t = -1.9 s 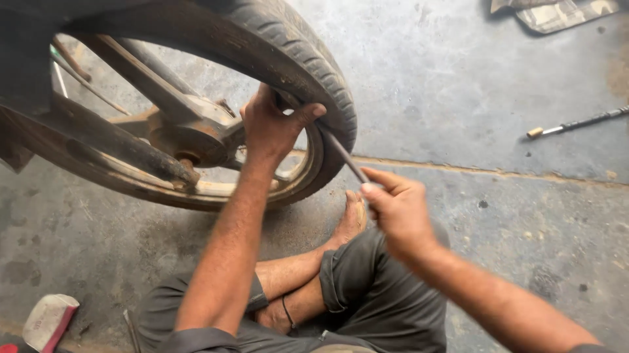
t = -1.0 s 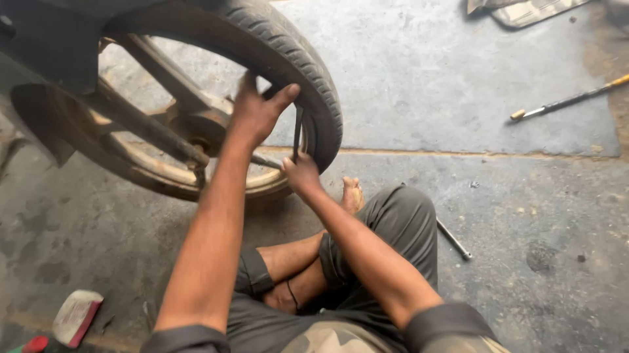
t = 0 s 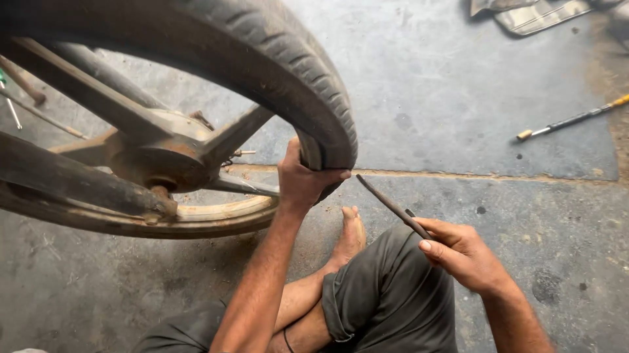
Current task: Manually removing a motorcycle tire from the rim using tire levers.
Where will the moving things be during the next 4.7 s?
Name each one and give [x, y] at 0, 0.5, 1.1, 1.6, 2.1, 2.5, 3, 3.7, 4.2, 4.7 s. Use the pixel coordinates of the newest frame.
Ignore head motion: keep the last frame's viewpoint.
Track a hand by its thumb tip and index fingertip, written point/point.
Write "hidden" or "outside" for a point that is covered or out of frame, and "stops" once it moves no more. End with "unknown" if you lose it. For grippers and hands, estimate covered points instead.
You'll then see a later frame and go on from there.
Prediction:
steel tire lever: [396, 210] [381, 106] [345, 61] [378, 18] [367, 153] [346, 97] [300, 116] [299, 130] [411, 176] [394, 160]
motorcycle wheel with black tire: [162, 162] [208, 150] [164, 153] [176, 161] [174, 162] [178, 163] [174, 162] [175, 151] [188, 163] [194, 160]
left hand: [350, 174]/[317, 142] [361, 176]/[333, 145] [332, 127]/[318, 117] [264, 47]/[282, 32] [237, 34]/[253, 2] [243, 32]/[253, 8] [245, 28]/outside [245, 93]/[230, 52] [340, 99]/[319, 73] [344, 97]/[317, 66]
right hand: [421, 244]/[411, 223] [374, 141]/[363, 138] [361, 80]/[351, 79] [383, 17]/[381, 44] [426, 139]/[410, 118] [400, 88]/[384, 70] [360, 109]/[353, 89] [308, 148]/[311, 145] [434, 184]/[415, 163] [398, 170]/[384, 157]

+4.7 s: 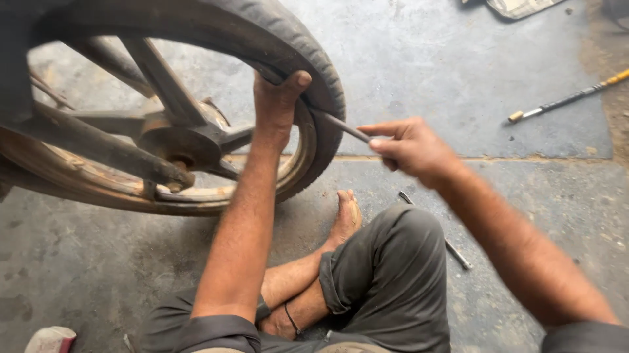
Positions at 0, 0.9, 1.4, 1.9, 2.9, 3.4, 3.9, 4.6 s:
steel tire lever: [356, 133] [341, 161] [409, 175] [396, 184] [404, 181] [413, 172] [367, 128] [346, 97]
motorcycle wheel with black tire: [179, 142] [171, 139] [171, 144] [189, 126] [180, 131] [198, 135] [193, 131] [184, 128]
left hand: [309, 79]/[288, 54] [282, 105]/[261, 84] [129, 118]/[58, 119] [145, 109]/[99, 100] [208, 113]/[153, 106] [293, 50]/[289, 38] [292, 42]/[278, 25] [290, 40]/[289, 30]
right hand: [369, 147]/[357, 136] [358, 164]/[354, 165] [419, 186]/[428, 181] [347, 133]/[333, 125] [408, 193]/[420, 176] [420, 181]/[424, 184] [402, 145]/[386, 141] [371, 114]/[360, 114]

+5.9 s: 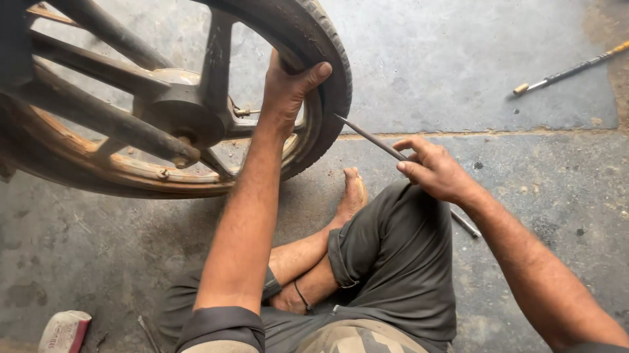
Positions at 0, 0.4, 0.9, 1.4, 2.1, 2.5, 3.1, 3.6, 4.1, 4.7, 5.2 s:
steel tire lever: [381, 145] [378, 116] [337, 135] [306, 147] [421, 166] [421, 166] [421, 166] [421, 166] [421, 168] [411, 108] outside
motorcycle wheel with black tire: [182, 113] [188, 112] [195, 106] [184, 111] [184, 111] [198, 101] [179, 77] [221, 104] [189, 102] [171, 101] [171, 97]
left hand: [326, 72]/[307, 50] [329, 78]/[309, 58] [326, 78]/[305, 53] [167, 125]/[127, 110] [152, 103]/[82, 92] [167, 102]/[99, 86] [158, 106]/[92, 92] [168, 115]/[89, 101] outside outside outside
right hand: [398, 160]/[395, 148] [388, 137]/[380, 132] [309, 165]/[302, 174] [301, 160]/[300, 165] [428, 156]/[432, 152] [374, 118]/[357, 107] outside/[341, 27] outside/[348, 10] [438, 182]/[441, 174] [448, 132]/[434, 135] [384, 10]/[383, 4]

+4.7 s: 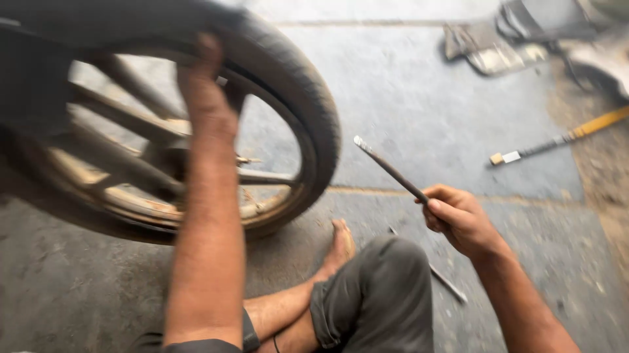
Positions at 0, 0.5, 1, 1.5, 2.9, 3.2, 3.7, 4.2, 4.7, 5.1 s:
steel tire lever: [398, 177] [332, 89] [287, 113] [234, 181] [316, 166] [275, 150] [356, 200] [355, 180] [322, 201] [276, 188]
motorcycle wheel with black tire: [182, 157] [188, 159] [184, 157] [198, 165] [201, 156] [209, 153] [205, 151] [191, 146] [192, 147] [203, 149]
left hand: [212, 44]/[203, 27] [232, 42]/[216, 22] [174, 51]/[205, 27] [146, 90]/[181, 61] [276, 97]/[250, 64] [257, 98]/[245, 66] [322, 116]/[292, 94] [316, 117]/[309, 102] [319, 124]/[315, 108] [290, 160]/[268, 121]
right hand: [431, 199]/[419, 199] [377, 104]/[376, 98] [305, 140]/[306, 146] [230, 192]/[235, 189] [306, 188]/[307, 178] [261, 164]/[259, 165] [374, 222]/[369, 210] [381, 192]/[368, 178] [321, 217]/[317, 213] [275, 198]/[274, 206]

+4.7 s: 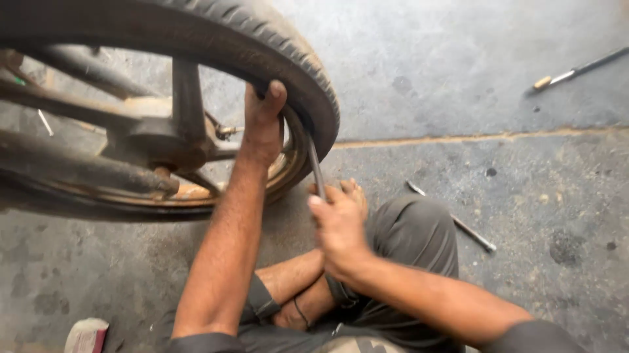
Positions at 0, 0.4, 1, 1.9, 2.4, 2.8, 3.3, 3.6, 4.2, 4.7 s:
steel tire lever: [317, 175] [271, 163] [454, 155] [431, 158] [431, 158] [430, 148] [412, 134] [347, 124] [310, 139] [269, 128]
motorcycle wheel with black tire: [157, 142] [167, 143] [167, 143] [151, 147] [167, 143] [142, 131] [163, 128] [176, 127] [173, 130] [181, 138]
left hand: [280, 93]/[283, 68] [240, 153]/[214, 104] [134, 126]/[77, 104] [99, 126]/[108, 125] [104, 145]/[112, 129] [125, 131]/[103, 114] [316, 69]/[263, 33] [325, 67]/[273, 44] [302, 63]/[268, 43] [249, 68]/[248, 51]
right hand: [311, 198]/[309, 193] [264, 179]/[266, 187] [459, 176]/[466, 167] [335, 5]/[304, 30] [337, 9]/[329, 12] [442, 165]/[453, 150] [436, 161]/[427, 154] [390, 136]/[376, 132] [326, 167]/[318, 156] [252, 143]/[250, 149]

